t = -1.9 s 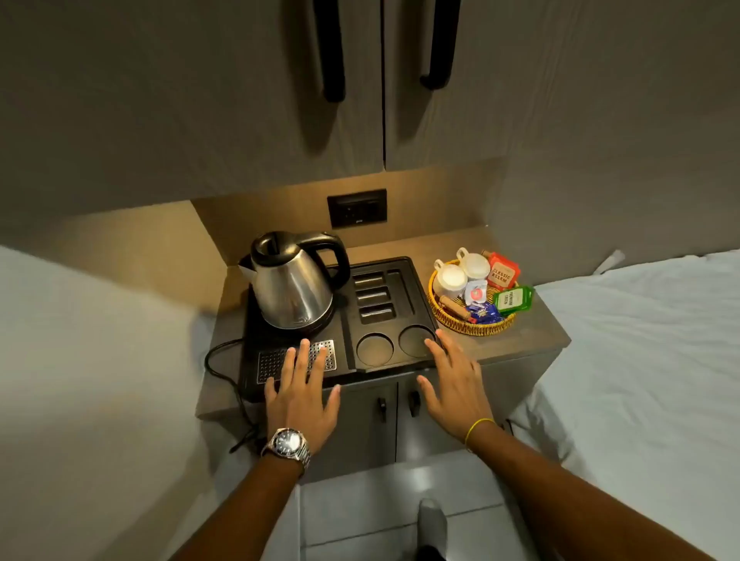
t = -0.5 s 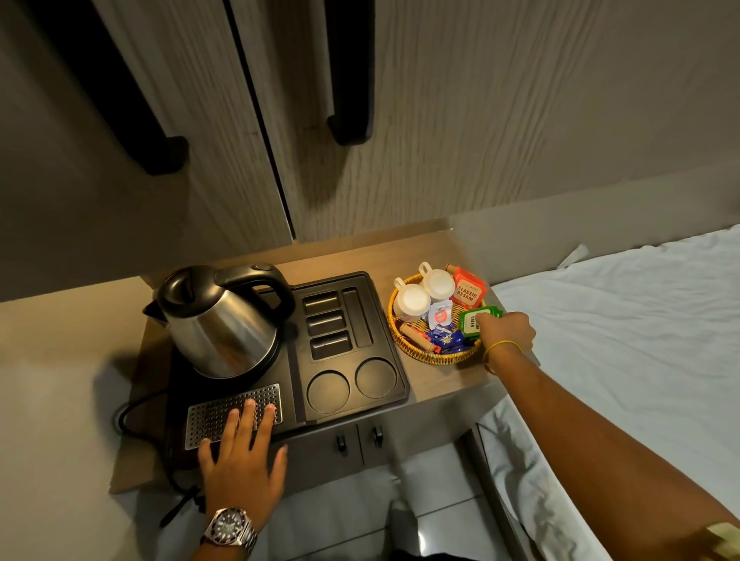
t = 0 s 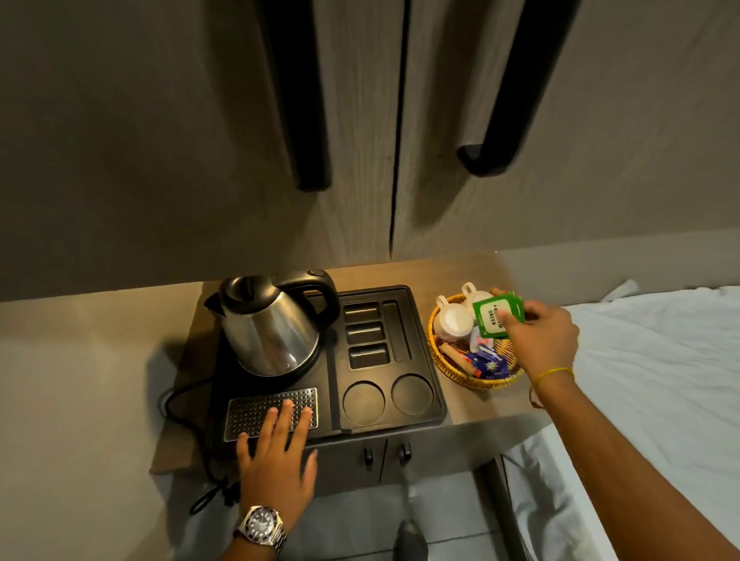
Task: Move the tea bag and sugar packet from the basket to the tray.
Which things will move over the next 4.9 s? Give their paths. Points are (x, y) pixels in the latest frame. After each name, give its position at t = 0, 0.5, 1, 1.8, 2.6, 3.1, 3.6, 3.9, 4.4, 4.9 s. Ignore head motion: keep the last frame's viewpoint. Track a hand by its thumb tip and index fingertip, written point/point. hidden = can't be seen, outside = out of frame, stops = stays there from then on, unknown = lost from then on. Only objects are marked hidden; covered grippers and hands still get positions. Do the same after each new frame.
green tea bag packet: (498, 315) (354, 297) (351, 302) (358, 293) stops
red Classic Assam tea bag packet: (498, 293) (498, 293) (498, 293) (507, 306) (405, 293) (355, 325) (353, 322) (360, 321) stops
left hand: (312, 462)/(304, 418) (316, 460)/(303, 418) (316, 462)/(301, 420) (323, 450)/(305, 418) (315, 456)/(302, 420) (312, 466)/(302, 419) (312, 468)/(302, 421) (313, 458)/(301, 422) (311, 454)/(301, 419) (306, 474)/(302, 419)
right hand: (488, 308)/(493, 311) (357, 294)/(355, 278) (356, 299)/(363, 288) (500, 295)/(508, 311) (407, 291)/(403, 289) (360, 321)/(360, 311) (358, 325)/(364, 302) (414, 298)/(416, 288) (489, 335)/(485, 328) (481, 332)/(481, 333)

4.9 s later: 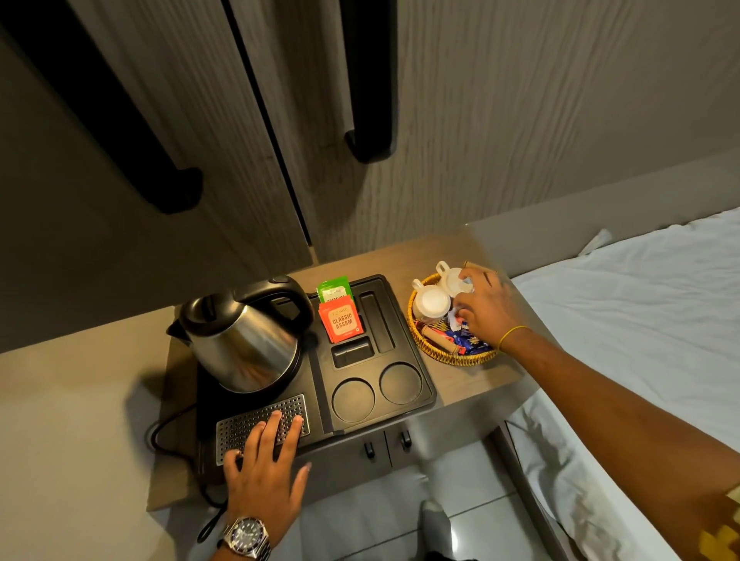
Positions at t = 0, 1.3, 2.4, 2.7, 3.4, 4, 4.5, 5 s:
white sugar packet: (456, 318) (345, 352) (351, 348) stops
blue sachet: (469, 341) (469, 341) (469, 341) (469, 341) (469, 341) (462, 338) (461, 335) (397, 314)
right hand: (461, 310)/(461, 310) (355, 354)/(347, 338) (430, 330)/(414, 302) (430, 331)/(414, 300) (479, 347)/(477, 330) (471, 347)/(468, 337) (475, 338)/(471, 333) (402, 317)/(399, 302)

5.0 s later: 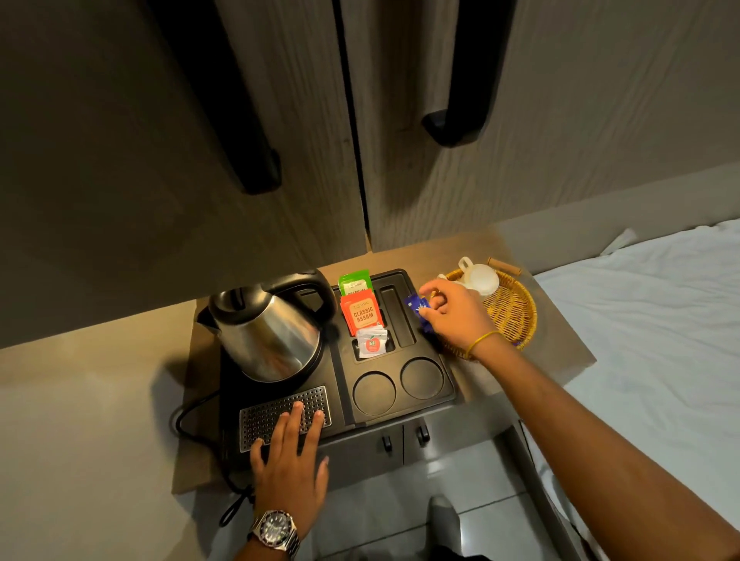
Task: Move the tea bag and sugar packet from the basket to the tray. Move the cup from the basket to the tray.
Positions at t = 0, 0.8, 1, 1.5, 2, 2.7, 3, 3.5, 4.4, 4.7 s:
blue sachet: (420, 309) (398, 328) stops
red coffee sachets: hidden hidden hidden hidden (472, 330) (471, 330) (471, 330) (470, 329) (480, 324) (486, 319)
left hand: (326, 475)/(317, 421) (325, 479)/(318, 421) (327, 485)/(317, 423) stops
right hand: (426, 312)/(423, 297) (404, 317)/(409, 309) (463, 296)/(457, 297) (483, 341)/(468, 334) (474, 344)/(464, 337) (470, 333)/(466, 338) (469, 339)/(465, 342) (480, 345)/(472, 344) (491, 338)/(486, 327) (493, 329)/(496, 329)

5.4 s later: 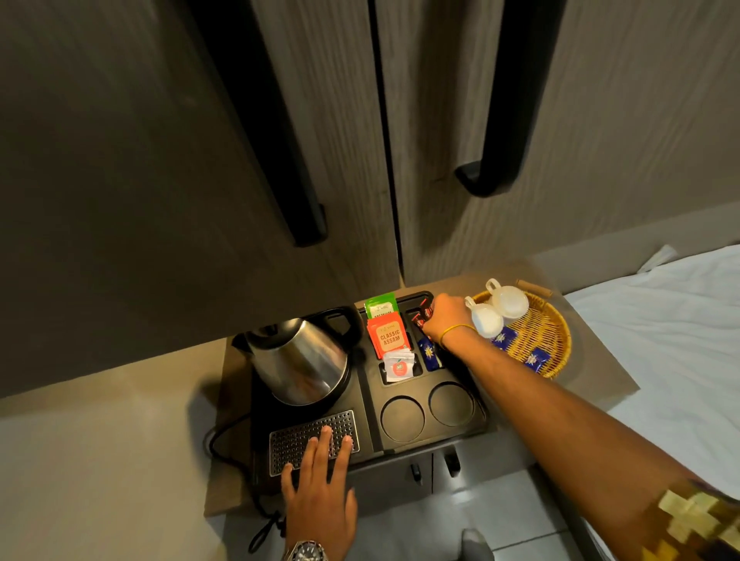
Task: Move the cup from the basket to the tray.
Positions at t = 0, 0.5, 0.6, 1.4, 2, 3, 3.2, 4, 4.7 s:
white cup: (486, 319) (486, 319) (486, 319) (478, 325) (395, 403) (394, 418) (394, 417) (400, 417) (400, 417)
white cup: (509, 302) (509, 302) (509, 302) (509, 302) (509, 302) (509, 302) (509, 302) (496, 304) (459, 356)
left hand: (362, 527)/(349, 453) (361, 527)/(348, 452) (360, 527)/(348, 453) (358, 519)/(348, 450) (355, 515)/(346, 448) (353, 513)/(344, 446) (352, 513)/(344, 445) (354, 521)/(347, 450) (352, 519)/(347, 451)
right hand: (420, 323)/(431, 319) (423, 322)/(432, 328) (434, 316)/(440, 320) (480, 347)/(474, 312) (396, 429)/(385, 385) (399, 446)/(384, 403) (395, 443)/(382, 402) (499, 329)/(488, 293) (456, 378)/(448, 345)

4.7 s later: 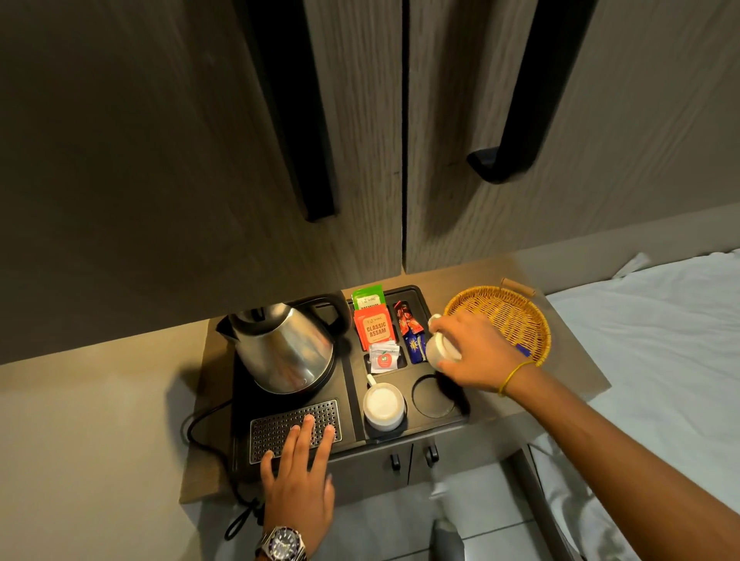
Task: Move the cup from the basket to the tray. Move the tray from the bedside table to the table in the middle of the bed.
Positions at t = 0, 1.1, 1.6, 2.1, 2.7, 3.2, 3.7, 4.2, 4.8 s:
green tea bag packet: (369, 297) (369, 297) (369, 297) (369, 297) (369, 297) (369, 297) (416, 286) outside hidden
red Classic Assam tea bag packet: (375, 325) (375, 325) (375, 325) (375, 325) (375, 325) (375, 325) (421, 324) outside hidden
white sugar packet: (384, 357) (384, 357) (384, 357) (384, 357) (384, 357) (384, 357) (430, 371) outside hidden
blue sachet: (416, 347) (416, 347) (416, 347) (416, 347) (416, 347) (416, 347) (476, 363) outside hidden
red coffee sachets: (407, 319) (407, 319) (407, 319) (407, 319) (407, 319) (407, 319) (463, 324) outside hidden
white cup: (384, 406) (384, 406) (384, 406) (384, 406) (384, 406) (384, 406) (433, 430) outside hidden
white cup: (444, 349) (426, 392) (431, 398) (431, 398) (431, 398) (431, 398) (503, 428) outside hidden
black tray: (348, 376) (348, 376) (348, 376) (347, 374) (346, 384) (343, 385) (376, 391) (735, 508) hidden
steel electric kettle: (283, 348) (283, 348) (283, 348) (283, 348) (283, 348) (283, 348) (301, 330) (681, 370) hidden
left hand: (331, 506)/(329, 440) (331, 503)/(328, 438) (275, 427)/(249, 405) (261, 418)/(216, 439) (252, 406)/(236, 450) (241, 418)/(235, 459) (254, 424)/(245, 479) (574, 466)/(511, 516) unknown
right hand: (439, 371)/(433, 338) (421, 411)/(413, 373) (432, 381)/(457, 359) (422, 383)/(455, 381) (425, 387)/(424, 399) (435, 383)/(429, 392) (503, 413)/(486, 412) outside unknown

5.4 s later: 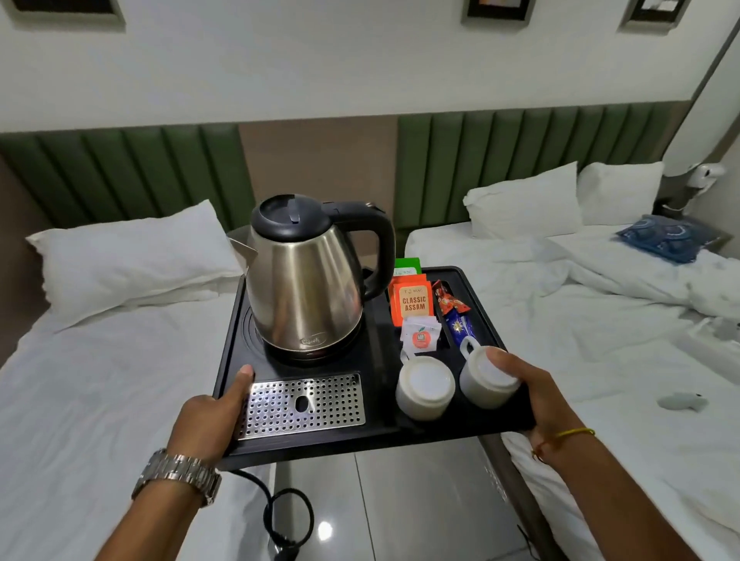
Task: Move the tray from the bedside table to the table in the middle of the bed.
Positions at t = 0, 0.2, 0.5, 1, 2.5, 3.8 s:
green tea bag packet: (407, 267) (393, 221) (378, 176) (366, 145) (347, 256) (347, 260)
red Classic Assam tea bag packet: (412, 298) (397, 249) (381, 197) (369, 162) (349, 263) (349, 266)
white sugar packet: (420, 334) (405, 279) (388, 220) (375, 179) (352, 272) (351, 274)
blue sachet: (460, 327) (436, 272) (411, 214) (391, 173) (362, 269) (361, 271)
red coffee sachets: (449, 298) (427, 250) (404, 197) (386, 160) (359, 263) (358, 266)
white cup: (424, 386) (409, 318) (390, 247) (379, 197) (352, 283) (351, 283)
white cup: (490, 376) (460, 309) (428, 241) (404, 191) (368, 280) (365, 280)
black tray: (373, 350) (366, 290) (359, 226) (355, 184) (340, 278) (339, 279)
steel electric kettle: (305, 278) (311, 226) (317, 180) (322, 155) (319, 262) (321, 264)
left hand: (251, 356)/(240, 413) (268, 291)/(258, 335) (285, 233)/(278, 265) (304, 191)/(298, 212) (306, 284)/(305, 295) (308, 286)/(304, 289)
right hand: (484, 350)/(466, 354) (455, 287)/(443, 295) (426, 225)/(419, 235) (401, 178)/(396, 186) (367, 272)/(367, 276) (366, 268)/(370, 269)

